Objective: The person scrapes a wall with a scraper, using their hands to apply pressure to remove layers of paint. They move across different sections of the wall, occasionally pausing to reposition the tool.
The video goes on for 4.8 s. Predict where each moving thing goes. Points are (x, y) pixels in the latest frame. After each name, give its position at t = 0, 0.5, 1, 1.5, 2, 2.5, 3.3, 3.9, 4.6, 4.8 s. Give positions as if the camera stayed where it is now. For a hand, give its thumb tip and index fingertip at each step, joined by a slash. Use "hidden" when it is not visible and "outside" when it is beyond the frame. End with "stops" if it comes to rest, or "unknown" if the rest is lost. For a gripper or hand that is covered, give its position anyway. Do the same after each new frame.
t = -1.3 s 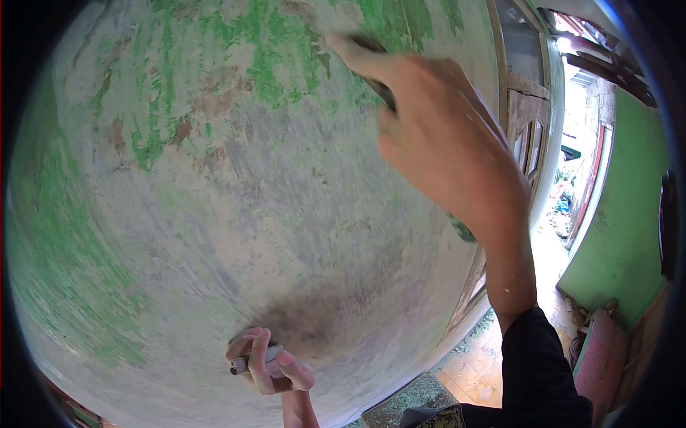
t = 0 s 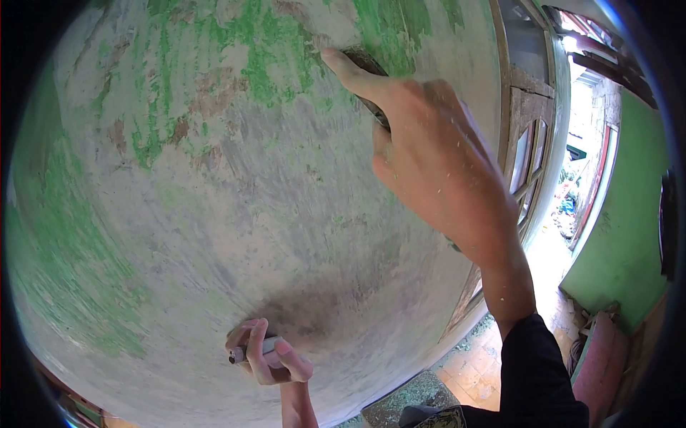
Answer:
green-handled paint scraper: (382, 113) (368, 96) (378, 118) (365, 111) (376, 121) (381, 123) (393, 131) (388, 124) (381, 131) (375, 111)
right hand: (388, 143)/(358, 81) (372, 118)/(355, 75) (388, 145)/(355, 88) (387, 147)/(345, 82) (382, 139)/(343, 73) (397, 130)/(340, 67) (391, 149)/(368, 98) (390, 144)/(375, 111) (374, 137)/(357, 102) (375, 125)/(362, 92)

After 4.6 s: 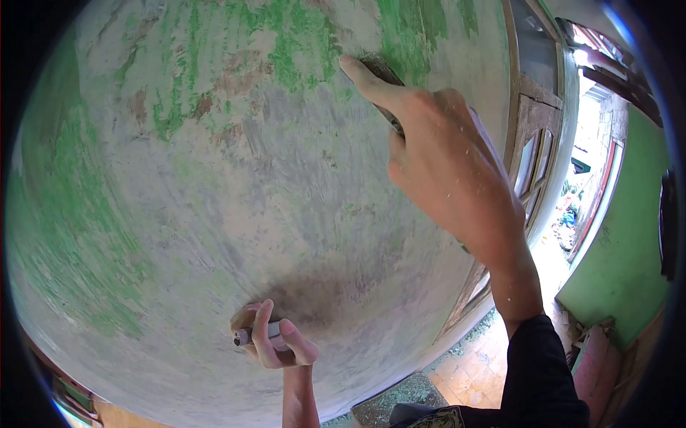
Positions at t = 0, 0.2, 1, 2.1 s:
green-handled paint scraper: (397, 124) (391, 105) (399, 116) (378, 88)
right hand: (389, 130)/(376, 95) (391, 119)/(381, 86) (399, 134)/(386, 98) (401, 106)/(353, 46)

